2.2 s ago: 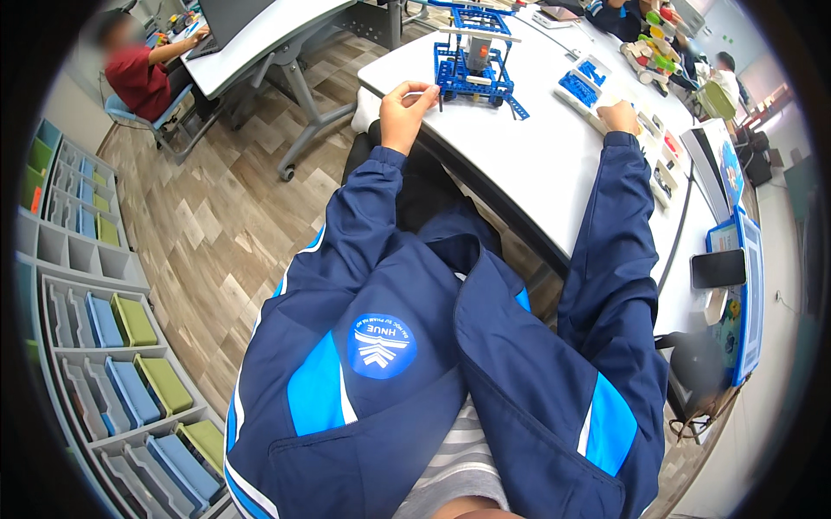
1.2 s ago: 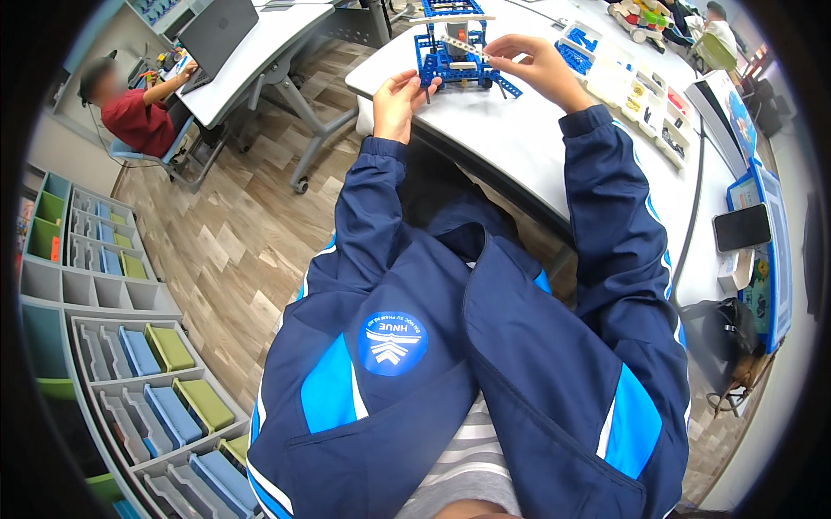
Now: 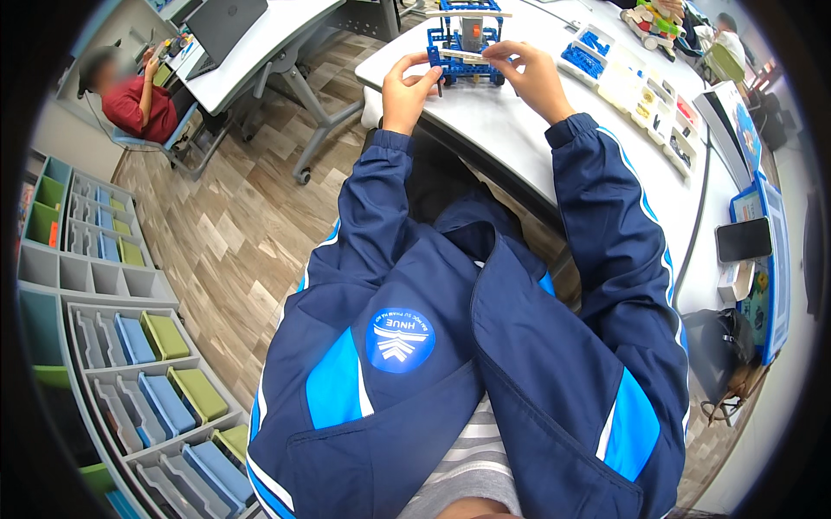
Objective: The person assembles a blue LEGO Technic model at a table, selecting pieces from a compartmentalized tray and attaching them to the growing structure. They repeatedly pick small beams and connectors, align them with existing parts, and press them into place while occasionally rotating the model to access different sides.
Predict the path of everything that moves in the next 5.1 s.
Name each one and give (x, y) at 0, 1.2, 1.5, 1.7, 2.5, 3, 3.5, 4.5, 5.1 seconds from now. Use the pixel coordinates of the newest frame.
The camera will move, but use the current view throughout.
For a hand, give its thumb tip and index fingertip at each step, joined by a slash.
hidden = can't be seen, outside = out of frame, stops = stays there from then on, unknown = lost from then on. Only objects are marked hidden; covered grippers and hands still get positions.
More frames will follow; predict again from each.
right hand: (492, 58)/(486, 52) (497, 47)/(487, 41) (493, 43)/(491, 35) (503, 44)/(503, 36) (511, 53)/(508, 44) (504, 53)/(501, 43) (508, 52)/(503, 41) stops

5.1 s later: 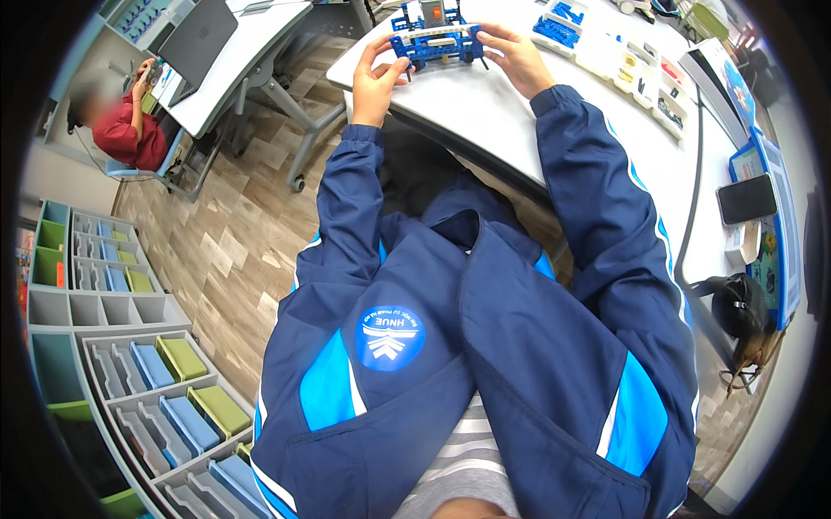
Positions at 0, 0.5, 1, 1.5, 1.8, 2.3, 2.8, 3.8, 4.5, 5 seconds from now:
blue LEGO Technic model: (434, 25) (426, 20) (429, 24) (417, 34) (410, 46) (403, 50) (398, 54) stops
long white LEGO beam: (435, 30) (433, 33) (498, 54) (553, 79) stops
left hand: (408, 60)/(393, 35) (397, 50)/(393, 37) (394, 55)/(397, 50) (382, 81)/(383, 79) (377, 96)/(378, 92) (373, 97)/(373, 99) (369, 98)/(369, 109) stops
right hand: (479, 33)/(470, 22) (473, 32)/(467, 25) (500, 22)/(496, 15) (603, 78)/(606, 75) (625, 82)/(626, 84) (625, 77)/(627, 79) (674, 76)/(674, 74) (662, 86)/(663, 84) (653, 90)/(651, 80) (654, 88)/(652, 83)

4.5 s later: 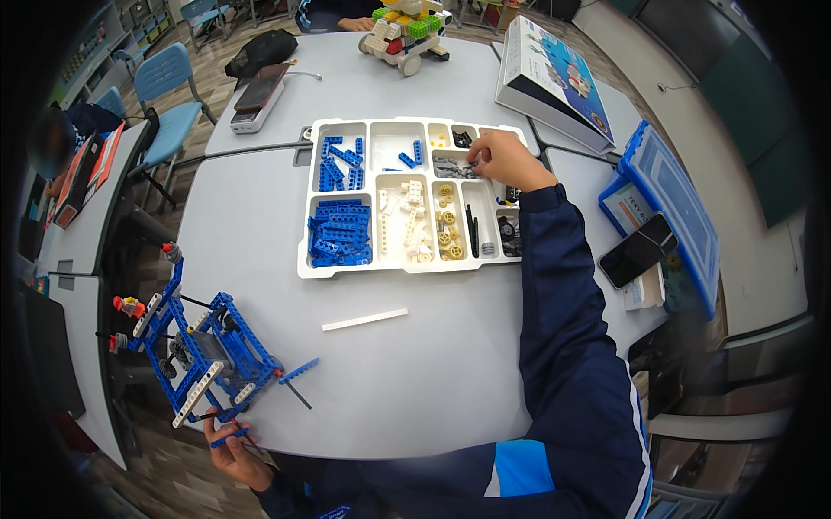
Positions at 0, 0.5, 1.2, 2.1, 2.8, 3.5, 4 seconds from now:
blue LEGO Technic model: (208, 350) (205, 349) (205, 349) (206, 349) (206, 347) (213, 350) (226, 377)
small red LEGO connector: hidden hidden hidden hidden (500, 152) (399, 285) (278, 444)
left hand: (228, 434)/(231, 427) (228, 433)/(231, 427) (225, 432)/(230, 426) (227, 432)/(231, 427) (228, 432)/(233, 427) (254, 419)/(250, 414) (293, 449)/(281, 437)
right hand: (479, 172)/(472, 160) (480, 168)/(475, 163) (505, 152)/(505, 145) (509, 150)/(499, 147) (503, 153)/(502, 147) (412, 297)/(394, 294) (285, 435)/(270, 441)

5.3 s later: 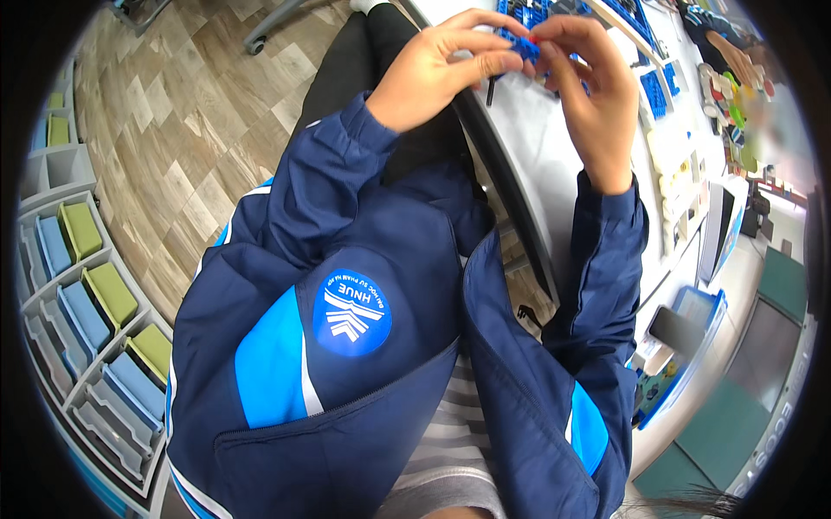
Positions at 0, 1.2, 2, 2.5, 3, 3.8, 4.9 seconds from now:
blue LEGO Technic model: (591, 23) hidden (519, 58) (553, 23) (570, 3) (537, 9) (481, 5)
white compartment tray of LEGO parts: (673, 149) (673, 149) (673, 149) (673, 149) (673, 149) (673, 149) (646, 151)
left hand: (514, 61)/(522, 62) (510, 40)/(519, 44) (507, 40)/(518, 42) (506, 44)/(513, 18) (475, 30)/(486, 8) (460, 44)/(470, 24) (411, 56)/(416, 42)
right hand: (545, 44)/(538, 26) (535, 27)/(534, 19) (550, 30)/(546, 22) (516, 55)/(517, 34) (504, 53)/(503, 40) (744, 242)/(744, 241) (670, 221)/(665, 219)

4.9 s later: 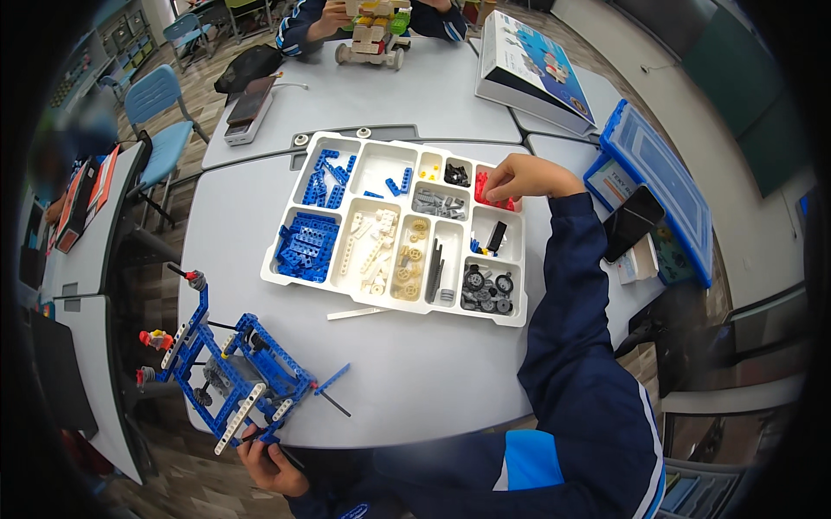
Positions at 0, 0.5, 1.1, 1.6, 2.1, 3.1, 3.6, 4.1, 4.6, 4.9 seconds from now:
white compartment tray of LEGO parts: (400, 228) (401, 228) (401, 228) (401, 228) (401, 228) (387, 284) stops
right hand: (494, 199)/(491, 197) (460, 175)/(456, 168) (464, 173)/(457, 169) (470, 172)/(466, 171) (464, 179)/(458, 176) (470, 236)/(469, 233) (463, 235)/(458, 230) (458, 269)/(452, 264) (482, 241)/(472, 236) (483, 240)/(475, 236)

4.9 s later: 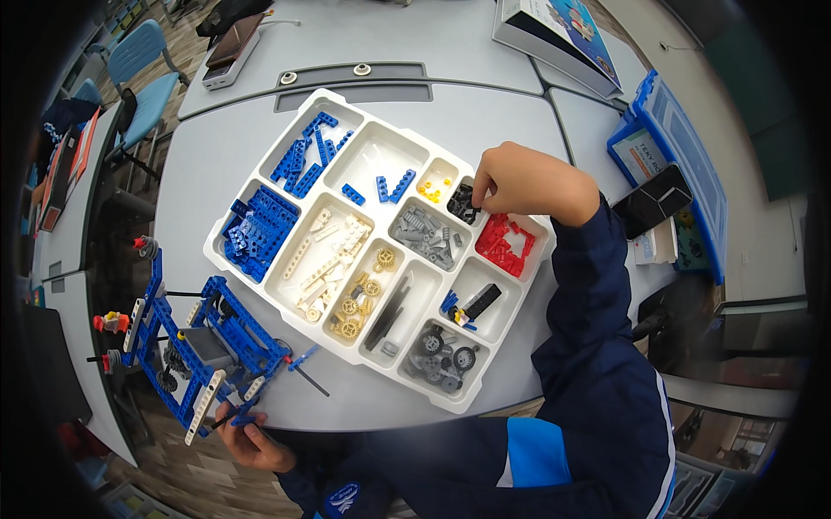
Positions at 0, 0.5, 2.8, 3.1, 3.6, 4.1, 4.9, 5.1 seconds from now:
blue LEGO Technic model: (199, 349) hidden (202, 353) (204, 353) (206, 353) (205, 355) (215, 335) (216, 337)
white compartment tray of LEGO parts: (378, 245) (378, 245) (378, 245) (378, 245) (378, 245) (378, 245) (404, 311) (424, 321)
right hand: (492, 199)/(482, 193) (488, 219)/(480, 216) (504, 207)/(484, 196) (511, 204)/(496, 199) (508, 208)/(490, 208) (511, 216)/(500, 226) (536, 288)/(537, 276) (545, 296)/(545, 286)

